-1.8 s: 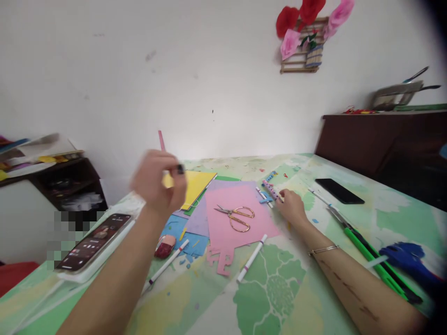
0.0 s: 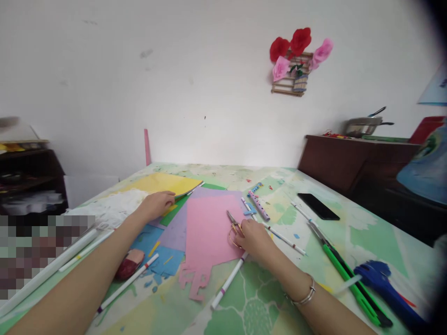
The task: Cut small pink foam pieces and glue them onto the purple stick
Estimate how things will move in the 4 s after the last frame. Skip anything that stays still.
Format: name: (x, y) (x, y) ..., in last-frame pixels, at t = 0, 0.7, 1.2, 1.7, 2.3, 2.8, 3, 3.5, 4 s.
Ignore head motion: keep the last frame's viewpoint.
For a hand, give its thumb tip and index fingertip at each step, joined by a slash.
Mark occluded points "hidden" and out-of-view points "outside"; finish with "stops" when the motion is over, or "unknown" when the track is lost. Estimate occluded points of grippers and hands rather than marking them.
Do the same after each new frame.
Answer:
left hand: (170, 201)/(173, 205) (175, 208)/(170, 210) (175, 207)/(166, 207) (177, 207)/(166, 207) (182, 208)/(166, 206) stops

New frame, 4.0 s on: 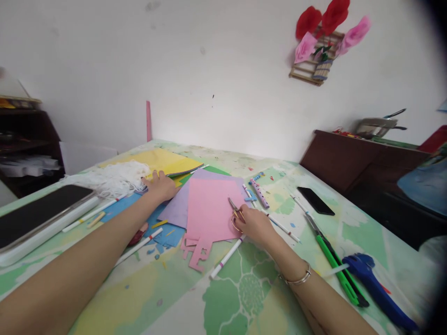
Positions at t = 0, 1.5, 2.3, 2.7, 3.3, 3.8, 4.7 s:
small notched pink foam piece: (200, 256) (202, 244) (204, 237) (209, 233) (221, 217) (219, 206) (210, 198)
left hand: (182, 185)/(168, 181) (198, 262)/(207, 237) (204, 222)/(209, 235) (210, 222)/(211, 229) (218, 222)/(215, 211) (216, 214)/(210, 212) (203, 199)/(200, 199)
right hand: (237, 216)/(241, 217) (237, 214)/(241, 215) (240, 247)/(241, 250) (219, 234)/(217, 236) (224, 218)/(228, 221) (241, 213)/(244, 212) (226, 215)/(234, 217)

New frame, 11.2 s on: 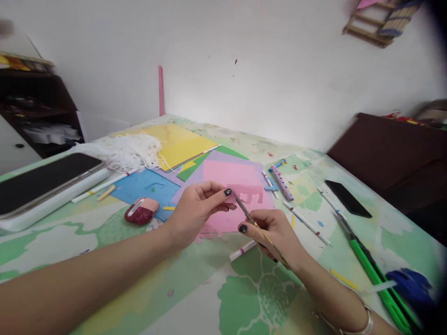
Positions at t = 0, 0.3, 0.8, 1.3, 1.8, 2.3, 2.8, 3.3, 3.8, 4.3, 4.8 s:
gold-handled scissors: (254, 222) (254, 222) (254, 223) (255, 222) (256, 222) (268, 205) (309, 120) (280, 139) (269, 146) stops
small notched pink foam piece: (245, 194) (245, 194) (245, 194) (243, 187) (246, 188) (258, 172) (298, 72) (273, 107) (262, 122) (264, 122) (268, 122)
left hand: (233, 191)/(233, 195) (234, 192)/(232, 194) (233, 193)/(232, 195) (236, 195)/(233, 199) (237, 197)/(234, 200) (250, 176)/(248, 182) (289, 77)/(285, 82) (262, 112)/(264, 114) (253, 127)/(254, 127) stops
right hand: (236, 228)/(258, 237) (236, 229)/(259, 237) (236, 228)/(260, 235) (235, 228)/(262, 235) (238, 226)/(256, 235) (256, 205)/(262, 219) (306, 98)/(282, 147) (272, 127)/(265, 162) (261, 135)/(260, 165) (259, 136)/(263, 165) (256, 143)/(262, 168)

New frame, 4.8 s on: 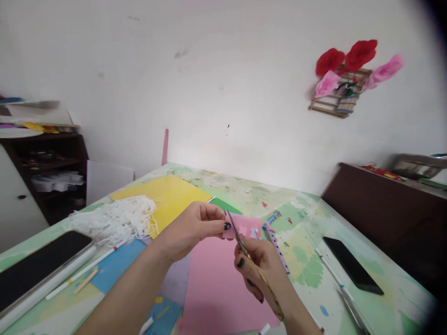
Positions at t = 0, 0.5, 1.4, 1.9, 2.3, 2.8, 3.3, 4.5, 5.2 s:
gold-handled scissors: (245, 253) (246, 255) (254, 250) (254, 249) (254, 247) (255, 246) (253, 246) stops
small notched pink foam piece: (243, 227) (244, 230) (249, 217) (248, 216) (249, 217) (249, 217) (249, 218) (250, 224) (250, 222)
left hand: (231, 230)/(233, 232) (234, 227)/(234, 230) (245, 225)/(238, 230) (246, 228)/(239, 232) (246, 227)/(239, 231) (245, 227)/(237, 230) (241, 227)/(237, 229) (236, 223)/(232, 224) (237, 224)/(234, 226)
right hand: (230, 259)/(242, 269) (227, 260)/(245, 270) (239, 252)/(249, 263) (243, 248)/(249, 263) (243, 248)/(250, 263) (242, 250)/(252, 264) (242, 248)/(250, 264) (235, 255)/(249, 267) (233, 257)/(249, 265)

